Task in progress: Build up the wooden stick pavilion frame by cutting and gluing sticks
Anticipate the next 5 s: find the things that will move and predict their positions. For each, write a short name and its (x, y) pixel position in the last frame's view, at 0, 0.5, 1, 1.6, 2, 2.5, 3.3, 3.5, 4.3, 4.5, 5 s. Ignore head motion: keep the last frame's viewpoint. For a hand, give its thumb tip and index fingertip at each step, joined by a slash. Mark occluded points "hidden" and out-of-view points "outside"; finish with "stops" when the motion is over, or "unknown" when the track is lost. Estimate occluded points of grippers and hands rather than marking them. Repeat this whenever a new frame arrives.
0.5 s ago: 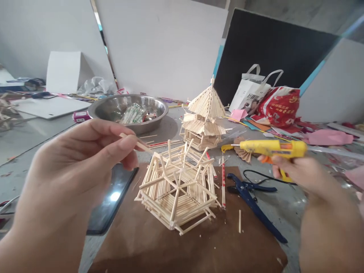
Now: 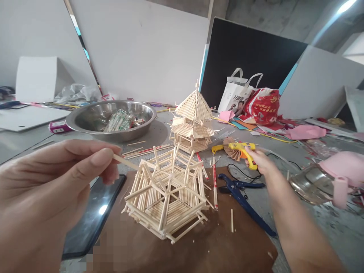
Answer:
yellow hot glue gun: (245, 150) (245, 159) stops
short wooden stick: (146, 177) (173, 195) (196, 211) (179, 197) (178, 195) stops
right hand: (243, 149)/(244, 154) (246, 150)/(248, 151) (201, 212)/(194, 212) (190, 196)/(185, 200) (187, 194)/(186, 195) (186, 192)/(187, 195) (190, 193)/(190, 194) (189, 191)/(189, 194) (187, 190)/(186, 188) stops

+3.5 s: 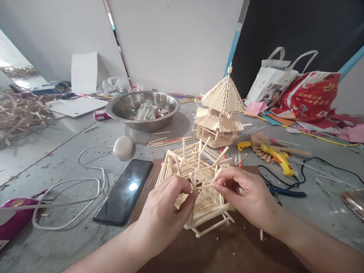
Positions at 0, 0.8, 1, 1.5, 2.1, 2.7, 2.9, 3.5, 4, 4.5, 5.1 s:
left hand: (189, 192)/(189, 198) (192, 195)/(193, 189) (192, 193)/(194, 192) (191, 193)/(193, 193) (192, 193)/(193, 193) (190, 197)/(193, 194) (190, 197)/(194, 195) (191, 190)/(194, 191) (190, 189)/(194, 194) (189, 185)/(194, 183) (194, 181)/(192, 190)
right hand: (218, 186)/(218, 189) (216, 185)/(214, 182) (217, 184)/(215, 183) (218, 184)/(215, 184) (218, 186)/(214, 182) (218, 186)/(214, 183) (217, 185)/(214, 183) (215, 185)/(213, 183) (220, 181)/(214, 182) (238, 181)/(230, 179) (219, 178)/(212, 178)

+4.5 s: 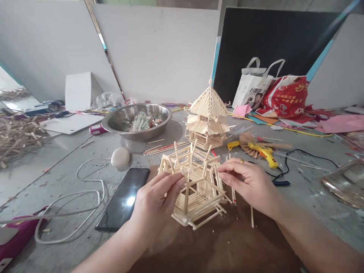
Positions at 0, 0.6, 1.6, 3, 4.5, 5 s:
left hand: (181, 182)/(185, 180) (185, 178)/(184, 187) (167, 156)/(174, 142) (168, 160)/(173, 141) (148, 152)/(153, 154) unknown
right hand: (222, 174)/(216, 174) (206, 173)/(201, 175) (213, 144)/(195, 147) (217, 172)/(211, 148) (254, 155)/(244, 150) (239, 168)/(234, 167)

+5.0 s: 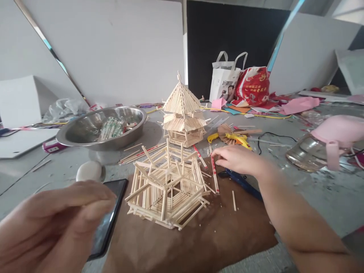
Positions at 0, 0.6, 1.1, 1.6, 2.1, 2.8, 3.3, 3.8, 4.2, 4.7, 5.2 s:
right hand: (217, 161)/(213, 161) (215, 177)/(215, 177) (211, 189)/(213, 184) (211, 187)/(212, 185) (211, 188)/(211, 186) (210, 188)/(210, 185) (210, 187)/(210, 185) (211, 185)/(212, 184) (191, 145)/(191, 144) (183, 144)/(183, 141) (185, 128)/(187, 133)

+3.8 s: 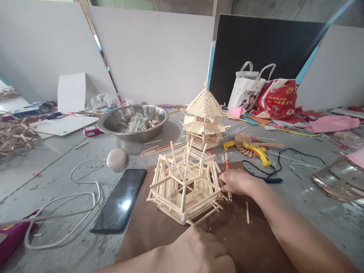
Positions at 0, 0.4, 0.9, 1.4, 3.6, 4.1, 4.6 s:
wooden stick pavilion with two-tier roof: (204, 119) (204, 119) (203, 118) (204, 116) (219, 115) (205, 119) (206, 119)
left hand: (228, 271)/outside (228, 271)/(219, 272) (226, 261)/(218, 260) (225, 260)/(215, 258) (225, 263)/(220, 260) (222, 264)/(215, 257) (220, 264)/(214, 257)
right hand: (225, 189)/(226, 189) (208, 148)/(207, 147) (199, 145)/(199, 143) (204, 130)/(204, 136) (235, 114)/(235, 120) (224, 119)/(225, 123) (226, 121)/(228, 123)

